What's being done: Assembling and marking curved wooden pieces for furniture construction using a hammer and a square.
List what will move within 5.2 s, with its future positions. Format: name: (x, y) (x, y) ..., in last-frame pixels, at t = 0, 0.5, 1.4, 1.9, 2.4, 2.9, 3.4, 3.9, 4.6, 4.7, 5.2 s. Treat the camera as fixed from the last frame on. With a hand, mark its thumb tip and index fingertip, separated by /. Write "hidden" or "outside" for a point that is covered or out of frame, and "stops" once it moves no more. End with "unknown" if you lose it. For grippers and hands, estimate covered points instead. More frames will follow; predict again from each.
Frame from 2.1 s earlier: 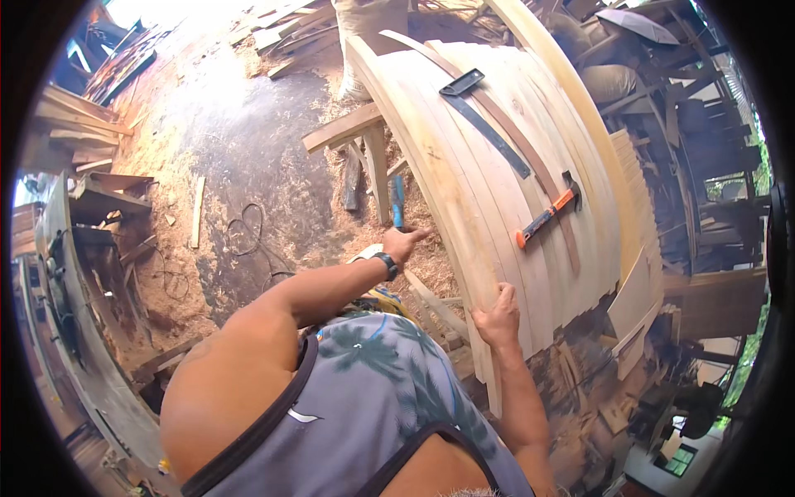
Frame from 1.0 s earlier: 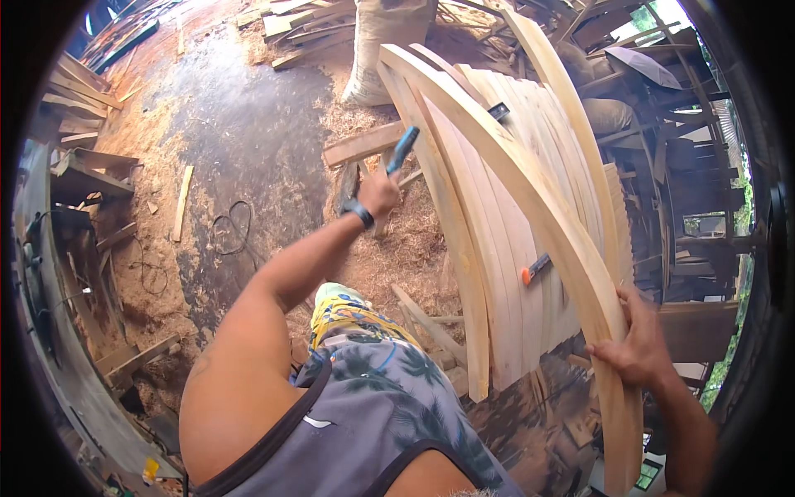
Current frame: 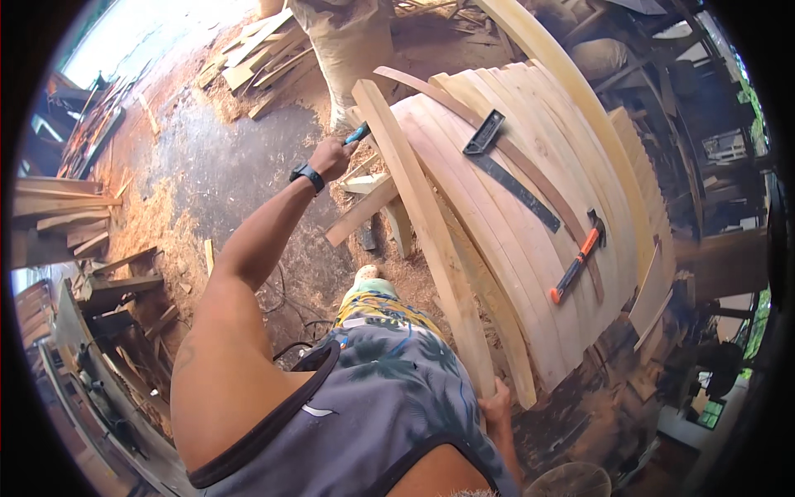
curved wooden piece: (431, 230) (494, 238) (492, 250) (497, 280) (491, 274) (491, 274) (491, 274) (491, 274) (497, 243) (515, 266) (430, 323)
blue-handled chisel: (350, 139) (442, 162) (438, 237) (469, 237) (542, 294) (587, 298) (605, 224) (602, 207) stops
orange and black claw hammer: (579, 258) (579, 258) (579, 258) (579, 258) (579, 258) (579, 258) (579, 258) (578, 252) (591, 358) (551, 404) (395, 458)
left hand: (358, 141)/(344, 151) (439, 171)/(429, 176) (437, 245)/(430, 252) (463, 245)/(456, 251) (527, 299)/(526, 293) (516, 308)/(522, 295) (482, 301)/(481, 290) (475, 308)/(475, 284) (494, 263)/(505, 259) (511, 271)/(522, 263) (409, 322)/(436, 311)
right hand: (475, 396)/(486, 373) (505, 390)/(527, 368) (540, 354)/(556, 331) (540, 350)/(560, 329) (546, 317)/(546, 309) (589, 286)/(589, 282) (602, 216)/(601, 207) (590, 219)/(596, 217) (598, 338)/(598, 333) (560, 395)/(561, 388) (429, 455)/(427, 454)

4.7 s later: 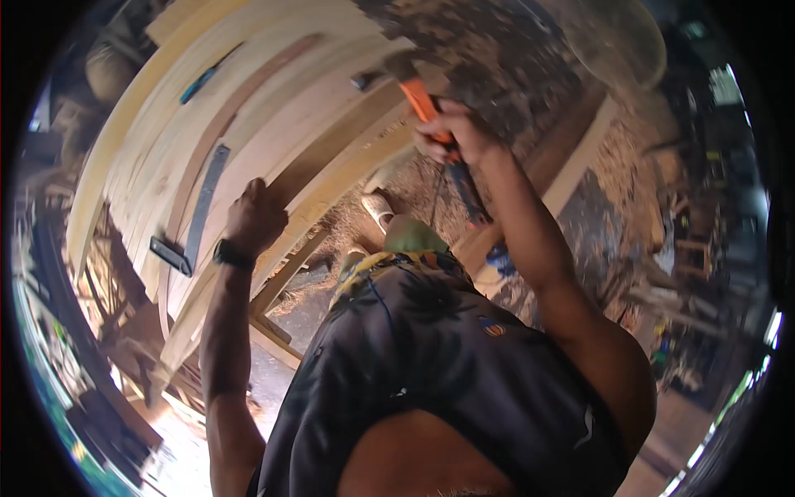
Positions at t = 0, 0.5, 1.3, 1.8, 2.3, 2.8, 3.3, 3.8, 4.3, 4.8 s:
curved wooden piece: (273, 201) (358, 267) (344, 268) (358, 252) (372, 240) (369, 246) stops
orange and black claw hammer: (439, 134) (526, 279) (526, 170) (539, 160) (533, 151) (539, 126) (534, 124) (529, 131) (523, 121) (531, 122)
left hand: (280, 204)/(269, 192) (360, 290)/(343, 266) (410, 229)/(391, 199) (434, 188)/(425, 167) (439, 187)/(425, 172) (436, 188)/(425, 174) (440, 190)/(427, 179) stops
right hand: (424, 121)/(417, 115) (521, 254)/(520, 252) (513, 169)/(518, 174) (532, 171)/(527, 172) (532, 161)/(545, 162) (537, 142)/(545, 139) (537, 137)/(548, 134) (533, 137)/(538, 134) (530, 128)/(541, 128) (542, 130)/(549, 125)

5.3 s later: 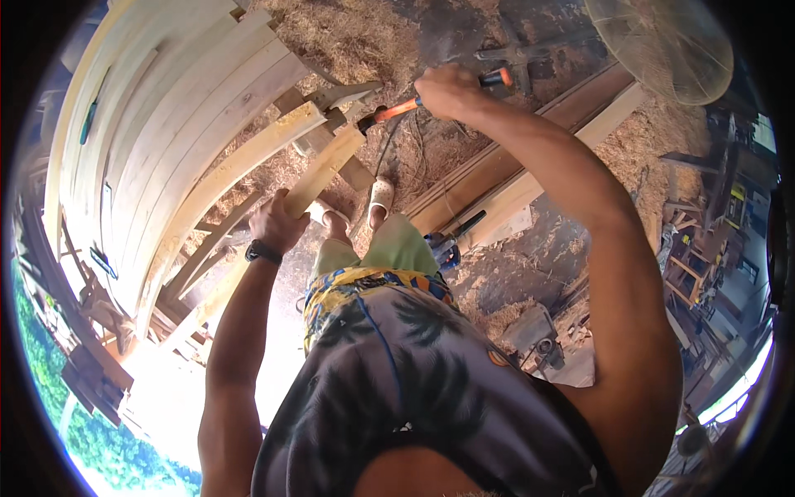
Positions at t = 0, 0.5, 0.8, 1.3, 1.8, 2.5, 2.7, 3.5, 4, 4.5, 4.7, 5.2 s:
curved wooden piece: (262, 239) (268, 255) (279, 258) (197, 310) stops
orange and black claw hammer: (429, 99) (428, 97) (415, 116) (476, 140) (385, 257) (239, 298) (206, 304) (177, 278) (163, 331) (189, 354) (193, 360) (172, 357)
left hand: (307, 212)/(289, 190) (312, 217)/(293, 195) (311, 214)/(295, 195) (320, 205)/(295, 168) (316, 243)/(326, 243) (208, 354)/(203, 349) (216, 348)/(216, 341) (227, 336)/(237, 338) (205, 373)/(207, 371) (115, 367)/(117, 360) (110, 343)/(112, 338) (170, 355)/(170, 352)
right hand: (442, 98)/(441, 96) (438, 105)/(449, 88) (422, 114)/(429, 104) (480, 151)/(491, 143) (410, 263)/(433, 257) (264, 320)/(269, 310) (227, 318)/(232, 318) (192, 290)/(199, 286) (175, 339)/(179, 336) (204, 367)/(210, 368) (209, 374)/(217, 377) (190, 366)/(198, 369)

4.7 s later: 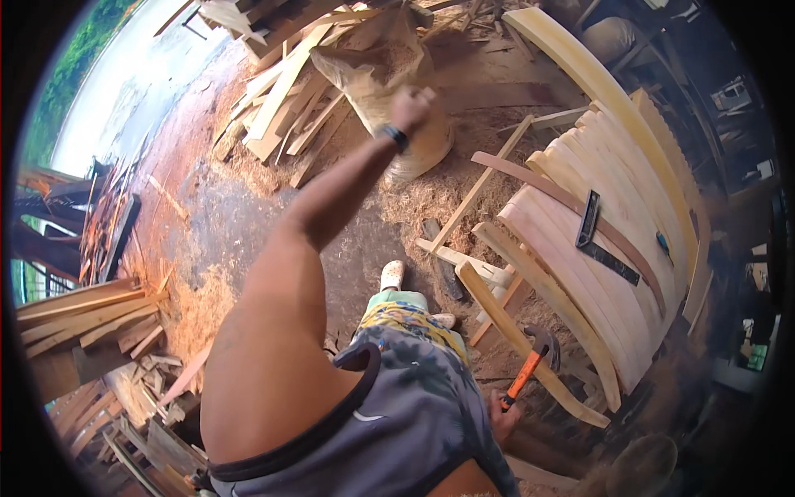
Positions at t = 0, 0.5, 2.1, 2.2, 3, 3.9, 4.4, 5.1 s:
curved wooden piece: (565, 304) (565, 304) (556, 323) (561, 333) (549, 340) (567, 340) (572, 342) (590, 313)
orange and black claw hammer: (522, 376) (552, 371) (477, 360) (469, 320) (515, 333) (498, 321) (480, 290) (395, 304)
left hand: (433, 90)/(432, 96) (505, 322)/(503, 318) (529, 315)/(539, 307) (529, 321)/(534, 313) (527, 328)/(530, 320) (528, 326)/(536, 318) (529, 327)/(536, 320) (515, 326)/(528, 320)
right hand: (495, 390)/(492, 400) (527, 381)/(522, 390) (458, 342)/(457, 347) (455, 305)/(451, 312) (506, 298)/(495, 298) (493, 296)/(477, 296) (482, 286)/(465, 286) (377, 294)/(360, 302)

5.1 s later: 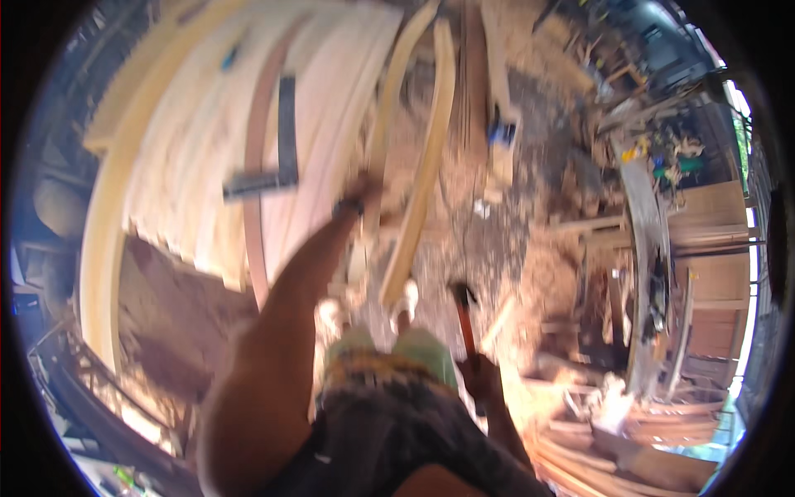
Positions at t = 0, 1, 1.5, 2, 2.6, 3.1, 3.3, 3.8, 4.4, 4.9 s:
curved wooden piece: (384, 118) (412, 130) (408, 134) (410, 153) (414, 149) (418, 140) (419, 137) (411, 148) (420, 122) (418, 115)
orange and black claw hammer: (470, 342) (542, 346) (470, 354) (375, 313) (379, 304) (373, 302) (370, 302) (365, 304) (359, 298) (362, 290)
left hand: (426, 196)/(413, 181) (385, 207)/(371, 192) (387, 206)/(370, 174) (413, 196)/(399, 160) (412, 195)/(398, 160) (415, 182)/(400, 145) (422, 175)/(413, 136) (393, 159)/(390, 138) (409, 181)/(405, 141) (410, 183)/(405, 144)
right hand: (471, 363)/(481, 368) (528, 359)/(531, 354) (465, 366)/(469, 358) (362, 324)/(368, 327) (362, 310)/(372, 319) (345, 329)/(360, 330) (344, 339)/(350, 346) (327, 321)/(333, 326) (336, 328)/(353, 326) (351, 320)/(359, 327)

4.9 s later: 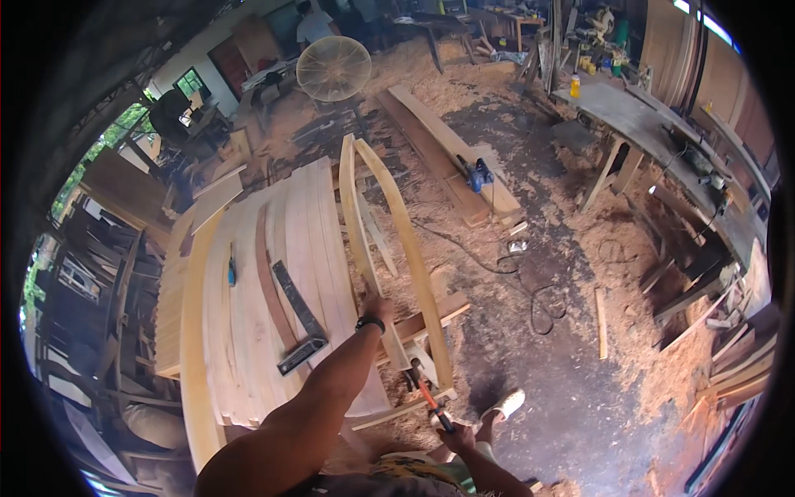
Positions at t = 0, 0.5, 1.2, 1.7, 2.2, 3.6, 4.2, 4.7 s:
curved wooden piece: (411, 248) (411, 248) (411, 248) (411, 248) (411, 248) (411, 248) (409, 228) (409, 237)
orange and black claw hammer: (430, 400) (465, 438) (501, 439) (501, 435) (511, 432) (316, 260) (315, 238) (315, 238)
left hand: (391, 297)/(364, 272) (417, 325)/(399, 306) (436, 431)/(430, 440) (438, 491)/(443, 494) outside (328, 275)/(323, 287) (424, 255)/(390, 261) (432, 268)/(411, 273)
right hand: (437, 429)/(450, 430) (480, 465)/(492, 458) (531, 438)/(534, 424) (541, 414)/(547, 400) (549, 411)/(552, 393) (590, 271)/(594, 273) (488, 205)/(488, 205) (382, 180)/(384, 189)

